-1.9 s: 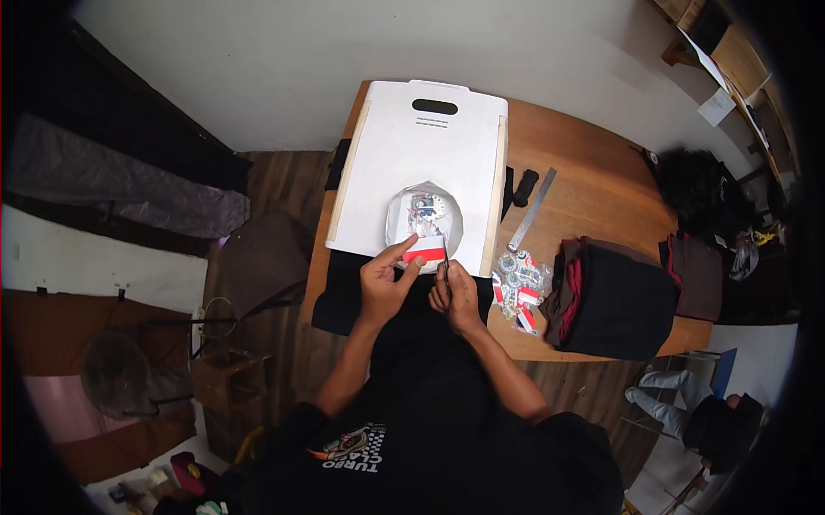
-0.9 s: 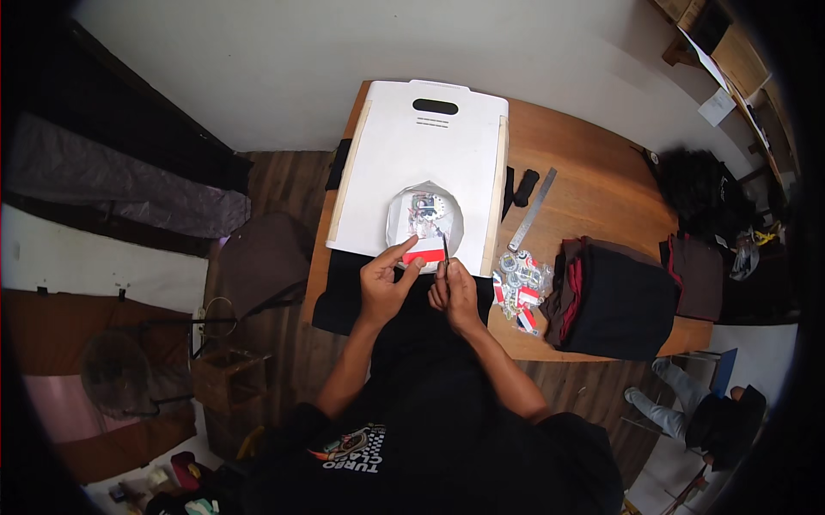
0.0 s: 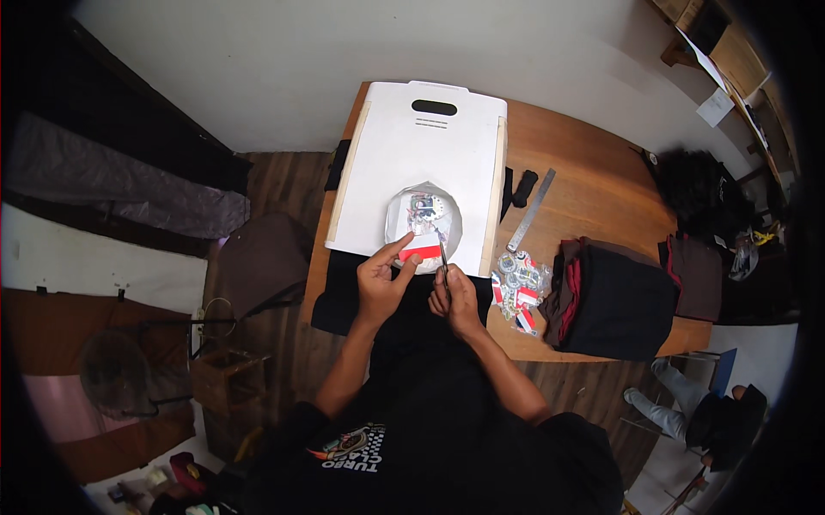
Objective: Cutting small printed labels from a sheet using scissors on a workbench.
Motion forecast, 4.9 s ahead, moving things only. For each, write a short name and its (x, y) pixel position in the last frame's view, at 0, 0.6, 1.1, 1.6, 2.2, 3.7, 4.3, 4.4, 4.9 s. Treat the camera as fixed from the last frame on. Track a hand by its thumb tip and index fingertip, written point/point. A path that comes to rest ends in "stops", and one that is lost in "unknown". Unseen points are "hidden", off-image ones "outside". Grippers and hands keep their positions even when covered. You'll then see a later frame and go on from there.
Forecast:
black thread snips: (443, 259) (443, 261) (442, 263) (443, 260) (443, 256) (463, 248) (451, 264) (446, 265) (448, 253)

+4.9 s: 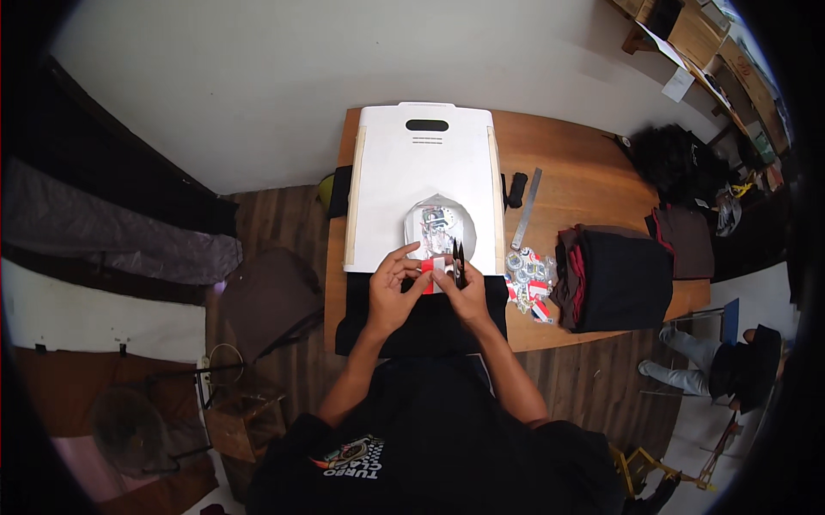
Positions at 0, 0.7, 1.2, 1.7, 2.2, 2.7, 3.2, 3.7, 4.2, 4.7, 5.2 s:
black thread snips: (459, 260) (466, 253) (471, 251) (461, 278) (451, 284) stops
red and white flag label: (433, 272) (434, 272) (438, 270) (429, 263) (427, 257) stops
left hand: (421, 274)/(408, 241) (422, 261)/(424, 253) (428, 273)/(430, 255) (420, 263)/(420, 240) (423, 266)/(414, 234) (426, 269)/(418, 237) stops
right hand: (427, 270)/(429, 260) (433, 259)/(434, 260) (440, 256)/(441, 257) (452, 284)/(431, 285) (456, 287)/(432, 297) (453, 289)/(433, 302) stops

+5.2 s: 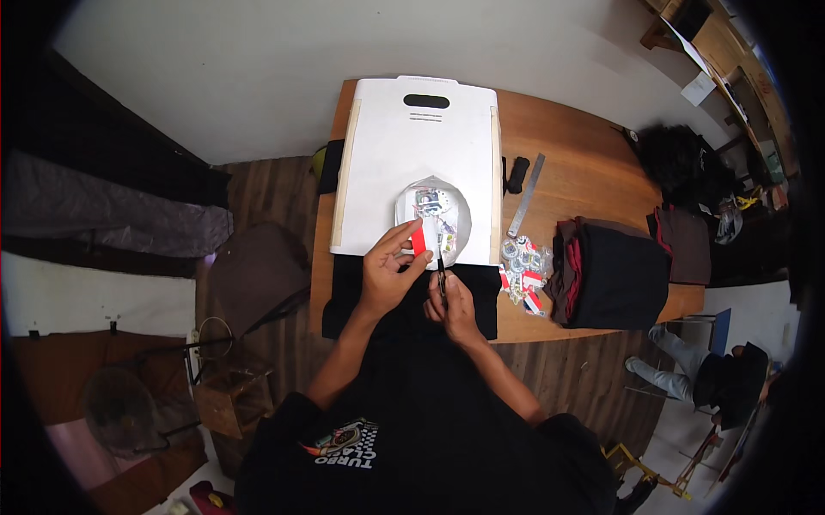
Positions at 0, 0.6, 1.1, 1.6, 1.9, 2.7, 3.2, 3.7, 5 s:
red and white flag label: (424, 239) (424, 240) (425, 242) (427, 243) (428, 244) (430, 248) (431, 249) (435, 253) (433, 258)
right hand: (448, 273)/(426, 288) (448, 274)/(425, 288) (447, 273)/(426, 286) (449, 273)/(427, 285) (450, 272)/(427, 284) (450, 269)/(427, 280) (452, 268)/(427, 279) (453, 266)/(430, 280) (451, 261)/(429, 270)

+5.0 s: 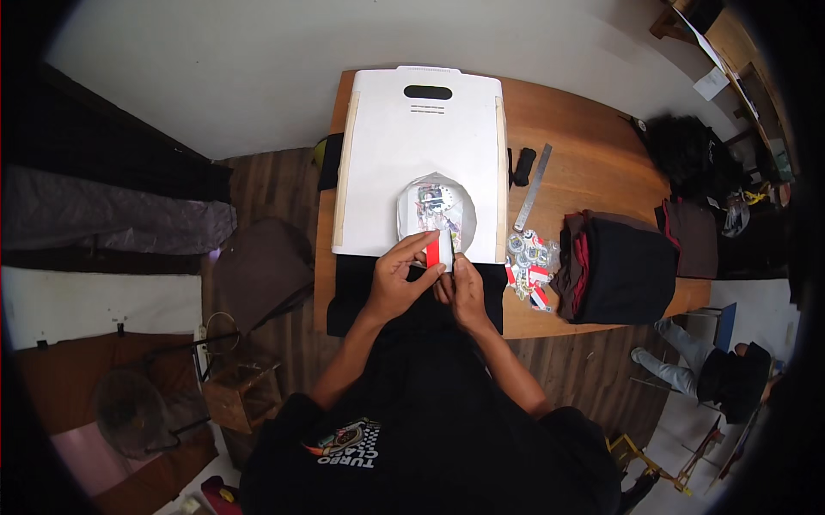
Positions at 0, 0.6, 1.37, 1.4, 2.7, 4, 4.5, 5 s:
black thread snips: (452, 255) (459, 249) (479, 239) (482, 239) (511, 264) (521, 293) (512, 291) (519, 287)
red and white flag label: (438, 251) (441, 245) (444, 250) (446, 250) (543, 233) stops
left hand: (435, 267)/(433, 230) (436, 262)/(434, 228) (431, 263)/(427, 228) (430, 262)/(425, 228) (391, 270)/(391, 254) (380, 294)/(373, 298) (371, 291)/(380, 294) (386, 293)/(394, 292)
right hand: (455, 257)/(433, 266) (462, 250)/(441, 259) (449, 240)/(449, 240) (454, 239)/(454, 240) (502, 259)/(509, 250) (510, 280)/(515, 286) (497, 284)/(509, 279) (508, 279)/(513, 277)

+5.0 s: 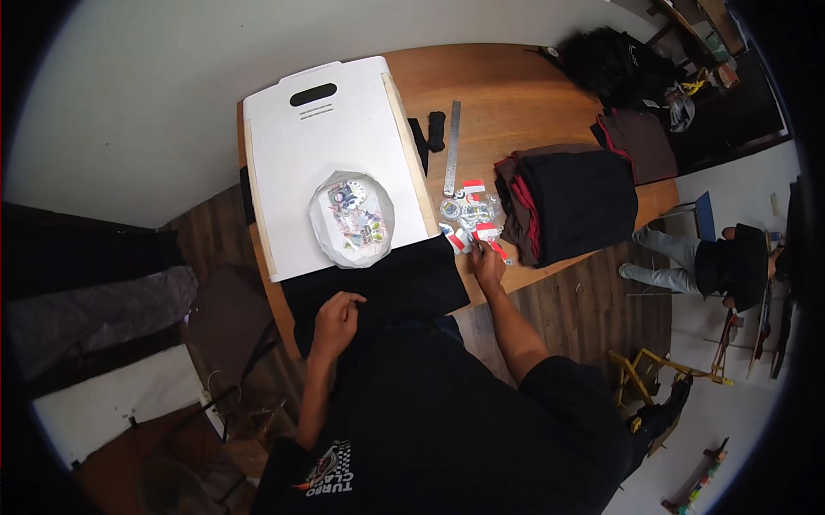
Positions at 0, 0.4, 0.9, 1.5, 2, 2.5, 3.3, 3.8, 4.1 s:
black thread snips: (480, 246) (490, 250) (500, 238) (449, 222) (418, 234) (396, 242) stops
round label with teal and orange pattern: hidden hidden (491, 236) (412, 218) (379, 234) (372, 236) stops
left hand: (347, 299)/(354, 295) (359, 297)/(364, 291) (367, 294)/(370, 287) (384, 246)/(375, 226) (369, 242)/(362, 221) (360, 243)/(349, 221) stops
right hand: (465, 242)/(471, 238) (476, 239)/(479, 234) (476, 226)/(484, 224) (413, 222)/(425, 211) (410, 234)/(398, 234) (400, 244)/(385, 262) (399, 244)/(387, 264) unknown

